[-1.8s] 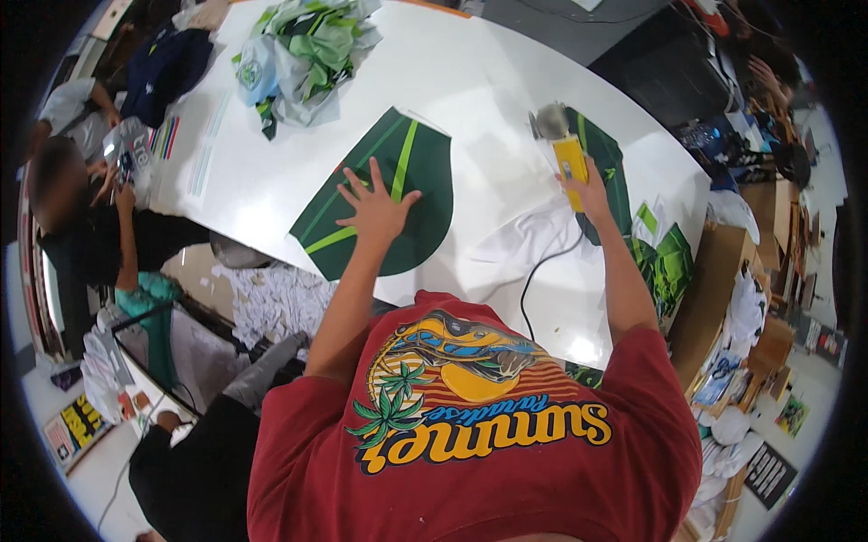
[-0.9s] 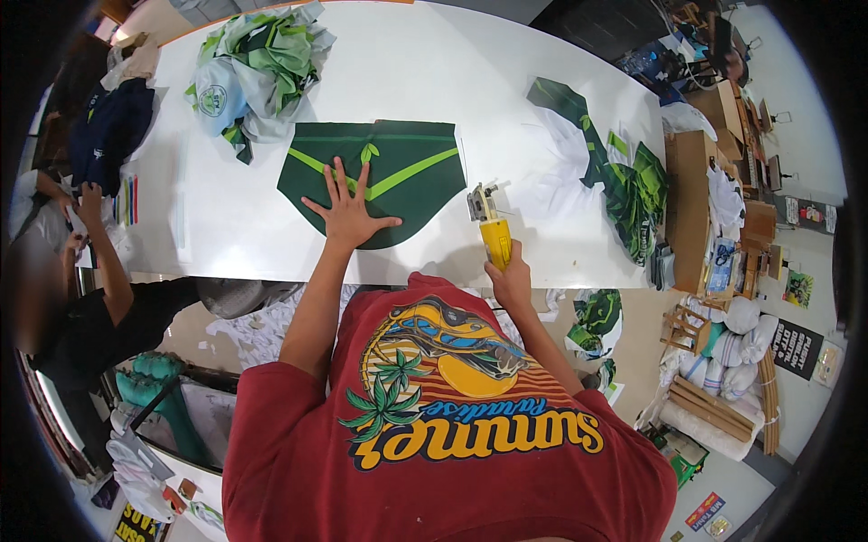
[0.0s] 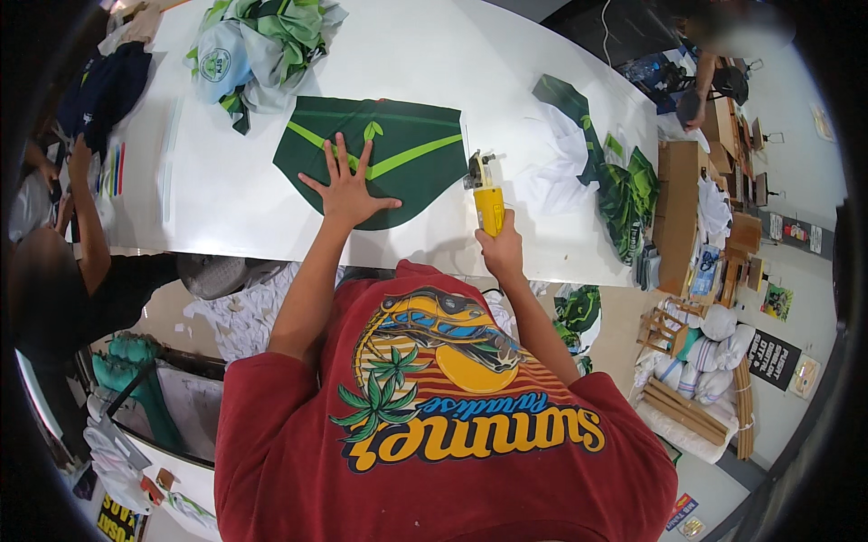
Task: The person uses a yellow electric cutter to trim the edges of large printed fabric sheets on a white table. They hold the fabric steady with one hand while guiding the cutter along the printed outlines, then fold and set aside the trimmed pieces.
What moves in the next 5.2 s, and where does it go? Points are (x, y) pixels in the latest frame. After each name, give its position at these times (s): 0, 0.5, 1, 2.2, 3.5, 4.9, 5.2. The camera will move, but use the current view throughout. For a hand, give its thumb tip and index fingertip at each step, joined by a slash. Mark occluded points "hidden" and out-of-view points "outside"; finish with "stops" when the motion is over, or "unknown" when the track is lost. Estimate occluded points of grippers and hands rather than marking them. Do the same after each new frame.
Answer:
yellow electric fabric cutter: (487, 202) (486, 179) (484, 161) (479, 142) (476, 151) (532, 161) (539, 205)
green sleeve panel with lime chevron: hidden hidden hidden (371, 154) hidden (335, 157) (405, 99)
right hand: (479, 230)/(497, 217) (478, 209)/(498, 198) (475, 190)/(495, 179) (465, 171)/(487, 166) (460, 179)/(484, 173) (516, 165)/(524, 169) (524, 213)/(527, 215)

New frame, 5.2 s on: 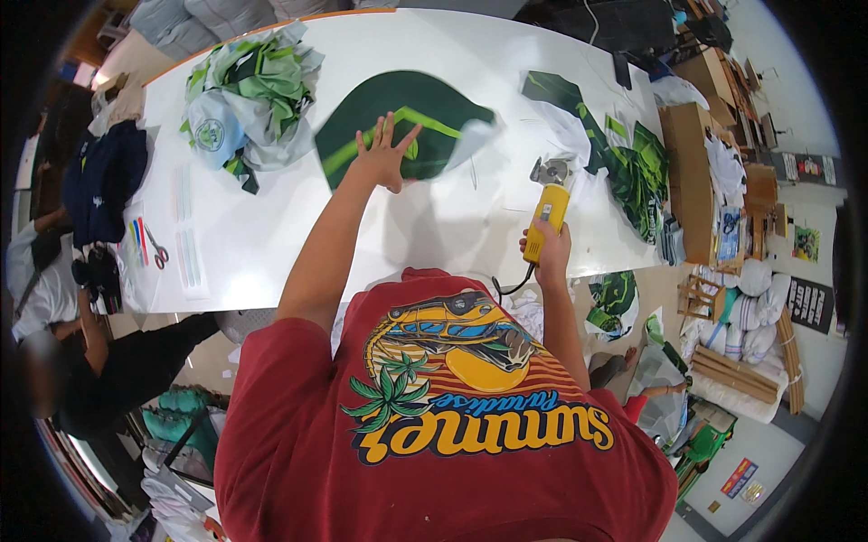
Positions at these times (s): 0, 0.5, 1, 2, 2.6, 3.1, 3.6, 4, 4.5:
yellow electric fabric cutter: (551, 207) (525, 239) (554, 267) (533, 247) (514, 247) (496, 221) stops
green sleeve panel with lime chevron: (400, 129) (458, 95) (453, 115) (357, 140) (378, 150) (373, 164) stops
left hand: (391, 195)/(422, 135) (411, 154)/(403, 131) (474, 177)/(462, 146) (384, 182)/(352, 141) (416, 169)/(381, 125) (387, 209)/(351, 160) unknown
right hand: (537, 219)/(541, 219) (512, 258)/(521, 251) (538, 283)/(544, 278) (521, 276)/(539, 260) (509, 277)/(528, 251) (498, 251)/(513, 222) (502, 251)/(515, 221) (503, 260)/(517, 227) (498, 255)/(512, 224)

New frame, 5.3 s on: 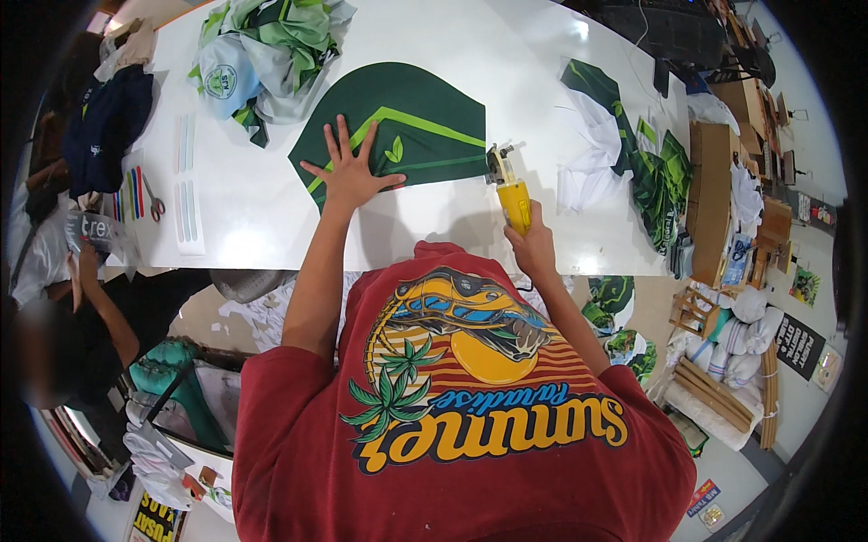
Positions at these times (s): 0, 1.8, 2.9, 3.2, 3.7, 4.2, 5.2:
yellow electric fabric cutter: (513, 196) (503, 151) (527, 95) (530, 103) stops
green sleeve panel with lime chevron: hidden (394, 132) (357, 170) (359, 172) (273, 76) (284, 52) (284, 52)
white fabric sheet with green sleeve print: (593, 131) (593, 131) (593, 131) (593, 131) (593, 131) (597, 140) (617, 255)
right hand: (506, 227)/(527, 202) (494, 181)/(515, 172) (515, 108)/(533, 110) (495, 155)/(506, 130) (514, 280)/(508, 274) (566, 186)/(584, 182) (697, 305)/(708, 282)

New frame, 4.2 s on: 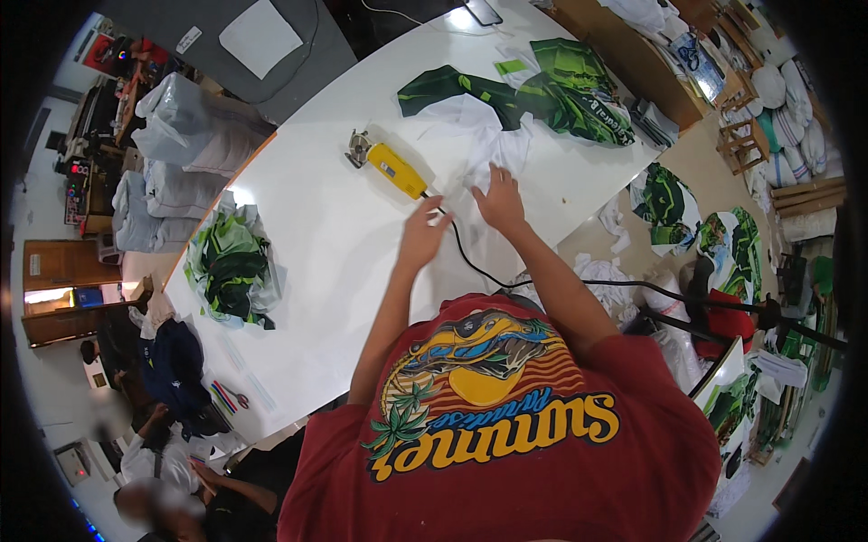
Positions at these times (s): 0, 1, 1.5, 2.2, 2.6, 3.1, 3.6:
yellow electric fabric cutter: (389, 165) (389, 165) (389, 165) (389, 165) (399, 171) (425, 172) (490, 192)
white fabric sheet with green sleeve print: (472, 125) (526, 212) (401, 286) (244, 233) (302, 211) (337, 202) (350, 226)
left hand: (451, 215)/(440, 198) (434, 203)/(433, 196) (311, 325)/(308, 304) (153, 349)/(149, 337) (322, 314)/(321, 300) (381, 279)/(328, 249) (403, 295)/(343, 273)
right hand: (476, 187)/(489, 168) (640, 172)/(633, 137) (474, 285)/(474, 258) (329, 112)/(324, 106) (407, 193)/(422, 147) (444, 196)/(450, 177) (494, 216)/(505, 204)

